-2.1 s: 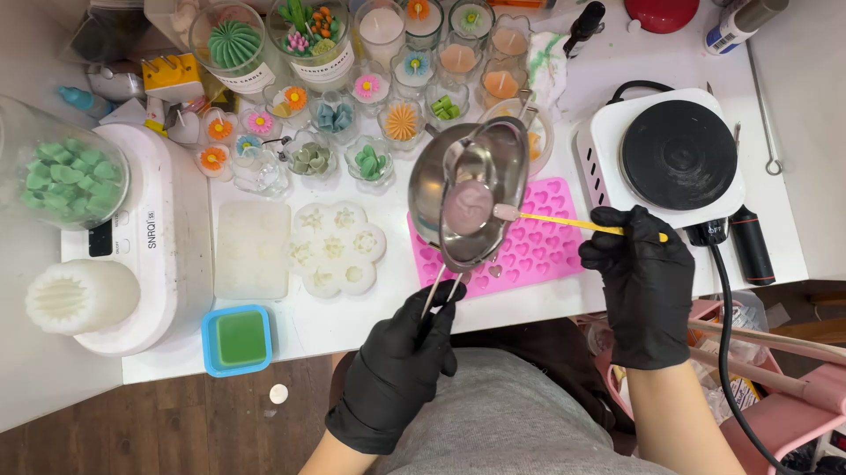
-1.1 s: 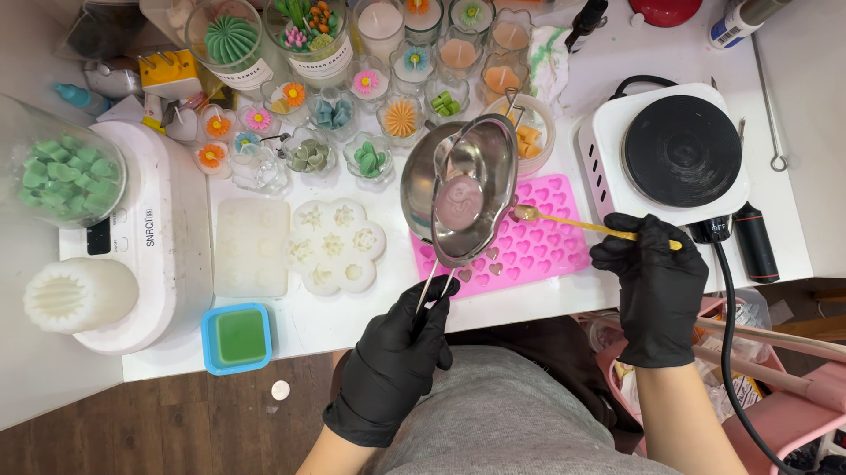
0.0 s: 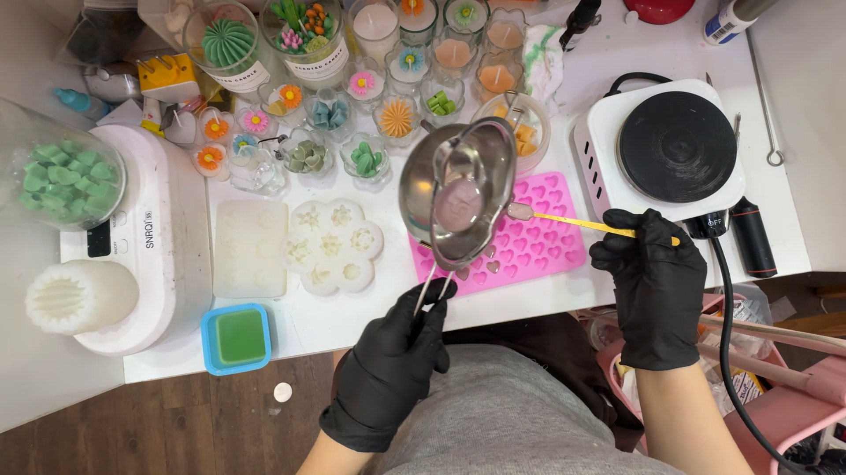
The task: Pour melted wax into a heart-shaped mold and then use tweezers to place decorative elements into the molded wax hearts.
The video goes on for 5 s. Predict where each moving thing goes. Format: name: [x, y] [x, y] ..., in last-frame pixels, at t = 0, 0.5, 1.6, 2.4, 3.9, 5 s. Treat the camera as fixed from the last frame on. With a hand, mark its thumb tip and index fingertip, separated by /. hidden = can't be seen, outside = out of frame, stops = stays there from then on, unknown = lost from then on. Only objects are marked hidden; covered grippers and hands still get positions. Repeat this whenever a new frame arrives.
stainless steel melting pot: [459, 189] [452, 187] [485, 198] [452, 193] [474, 204] [464, 200]
long gold spoon: [592, 226] [591, 230] [560, 221] [596, 243] [577, 234] [592, 233]
left hand: [443, 319]/[452, 279] [439, 314]/[447, 282] [459, 326]/[468, 294] [438, 319]/[446, 284] [453, 328]/[461, 297] [446, 322]/[453, 290]
right hand: [655, 223]/[635, 220] [642, 235]/[630, 226] [618, 216]/[599, 213] [650, 243]/[634, 236] [638, 232]/[618, 227] [654, 229]/[630, 225]

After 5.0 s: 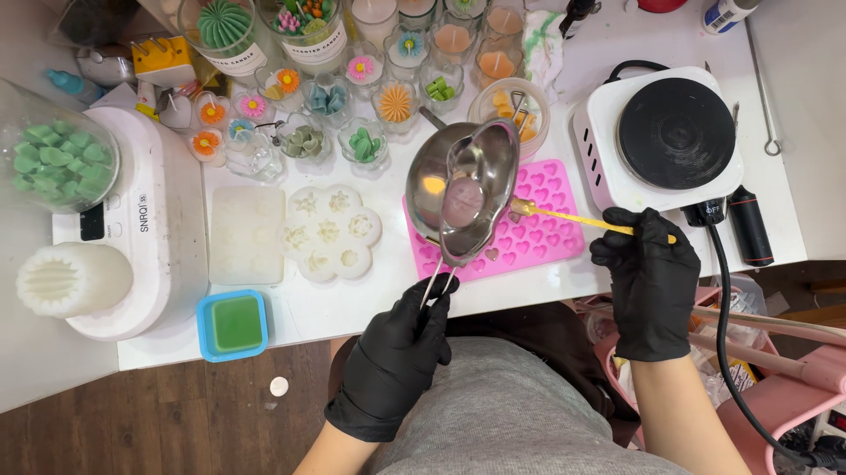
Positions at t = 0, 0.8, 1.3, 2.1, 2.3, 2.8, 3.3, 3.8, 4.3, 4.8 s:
stainless steel melting pot: [463, 189] [485, 202] [467, 196] [475, 199] [484, 205] [490, 206] [464, 198] [463, 198] [479, 208] [483, 212]
long gold spoon: [592, 223] [567, 229] [592, 243] [598, 234] [574, 227] [561, 231] [600, 243] [602, 248] [564, 224] [555, 237]
left hand: [445, 313]/[451, 280] [456, 330]/[463, 289] [447, 317]/[453, 284] [452, 323]/[457, 289] [456, 331]/[464, 289] [458, 333]/[466, 292] [443, 321]/[450, 282] [443, 321]/[449, 286] [451, 330]/[456, 294] [451, 333]/[459, 299]
right hand: [654, 219]/[630, 215] [626, 223]/[603, 219] [650, 242]/[634, 235] [663, 233]/[640, 228] [625, 234]/[611, 223] [620, 229]/[599, 224] [658, 244]/[641, 235] [652, 250]/[640, 244] [614, 231]/[603, 218] [612, 232]/[593, 227]

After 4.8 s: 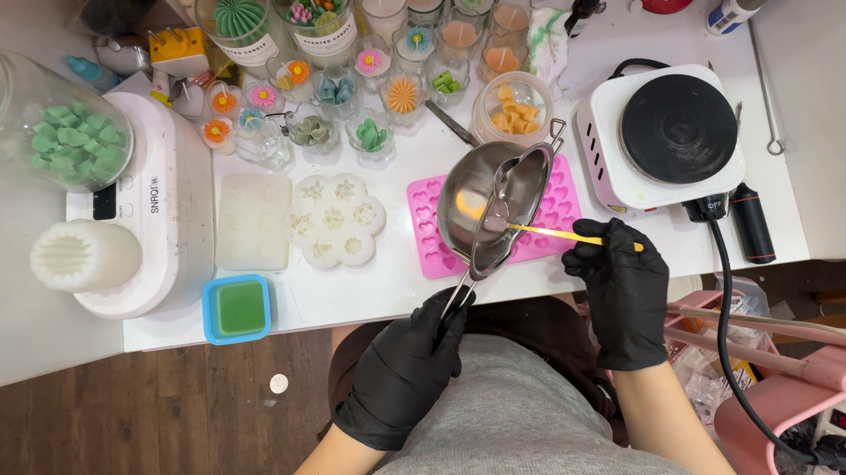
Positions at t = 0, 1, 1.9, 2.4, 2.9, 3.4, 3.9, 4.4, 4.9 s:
stainless steel melting pot: [494, 207] [490, 199] [505, 212] [483, 193] [491, 198] [509, 209] [505, 206] [484, 190] [484, 191]
long gold spoon: [563, 235] [614, 261] [568, 235] [609, 250] [613, 256] [585, 232] [591, 241] [609, 257] [607, 247]
left hand: [460, 326]/[467, 294] [459, 321]/[468, 281] [468, 333]/[474, 298] [451, 320]/[460, 281] [460, 321]/[468, 280] [473, 332]/[478, 294] [470, 327]/[477, 289] [457, 318]/[464, 276] [456, 318]/[462, 282]
right hand: [621, 231]/[601, 227] [665, 263]/[650, 255] [625, 229]/[601, 226] [671, 247]/[651, 242] [667, 254]/[649, 249] [635, 237]/[622, 226] [652, 240]/[635, 233] [667, 260]/[650, 253] [664, 249]/[650, 241]

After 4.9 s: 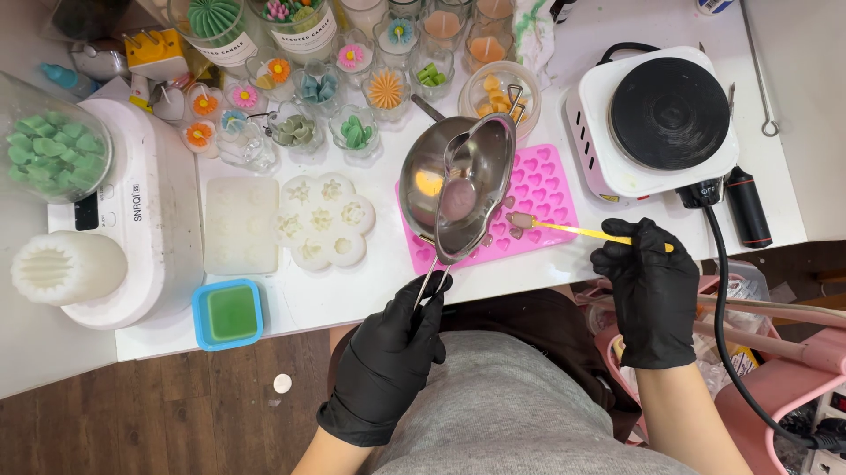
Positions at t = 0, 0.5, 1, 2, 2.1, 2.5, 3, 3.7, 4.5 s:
stainless steel melting pot: [459, 185] [456, 187] [476, 193] [434, 182] [436, 183] [437, 183] [436, 184] [459, 191] [414, 171]
long gold spoon: [592, 234] [591, 232] [563, 210] [585, 217] [586, 217] [583, 209] [579, 209] [538, 205] [580, 195]
left hand: [437, 316]/[442, 279] [435, 316]/[440, 275] [450, 320]/[457, 283] [425, 313]/[431, 270] [427, 313]/[430, 271] [428, 311]/[433, 270] [426, 310]/[429, 269] [438, 319]/[443, 278] [411, 302]/[416, 264]
right hand: [649, 232]/[634, 225] [638, 231]/[625, 227] [619, 208]/[602, 200] [642, 212]/[623, 208] [642, 212]/[625, 207] [644, 204]/[622, 204] [623, 212]/[612, 205] [586, 196]/[569, 192] [637, 195]/[619, 190]

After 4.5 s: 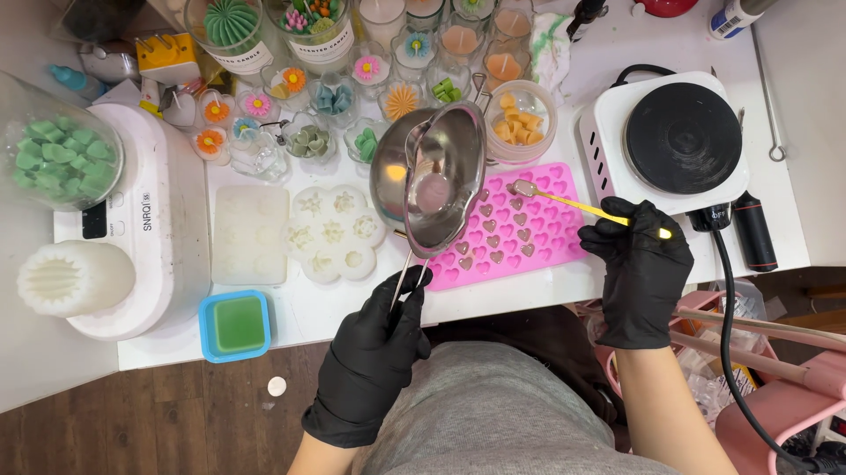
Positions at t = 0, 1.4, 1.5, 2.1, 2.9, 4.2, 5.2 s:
stainless steel melting pot: [430, 175] [420, 178] [423, 182] [458, 198] [417, 181] [433, 192] [433, 196]
long gold spoon: [591, 210] [566, 220] [565, 219] [530, 218] [570, 230] [577, 235] [557, 237]
left hand: [418, 307]/[424, 268] [412, 308]/[419, 272] [416, 310]/[422, 272] [436, 327]/[440, 284] [410, 312]/[413, 270] [424, 317]/[428, 277] [415, 323]/[420, 287]
right hand: [648, 213]/[631, 207] [614, 223]/[605, 214] [618, 215]/[604, 209] [577, 207]/[556, 207] [624, 227]/[608, 219] [635, 226]/[613, 226] [615, 233]/[596, 225]

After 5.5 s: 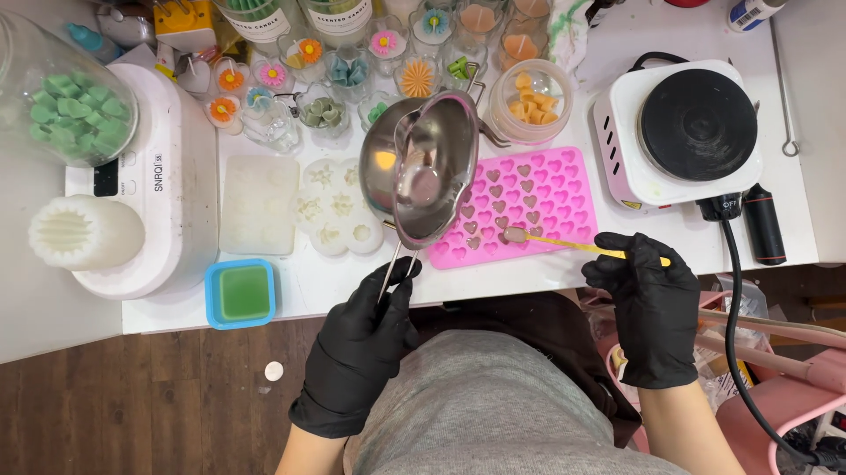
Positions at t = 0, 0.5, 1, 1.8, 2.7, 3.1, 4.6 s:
stainless steel melting pot: [422, 166] [420, 168] [422, 170] [448, 186] [400, 165] [408, 170] [439, 183]
long gold spoon: [587, 248] [583, 248] [559, 252] [537, 201] [554, 228] [552, 225] [516, 208]
left hand: [410, 295]/[417, 258] [407, 299]/[416, 261] [411, 299]/[418, 270] [422, 314]/[427, 276] [396, 299]/[400, 257] [402, 309]/[406, 263] [417, 315]/[418, 275]
right hand: [646, 246]/[626, 239] [640, 241]/[617, 238] [600, 250]/[586, 245] [587, 209]/[576, 196] [608, 221]/[587, 219] [607, 215]/[583, 212] [568, 201]/[550, 191]

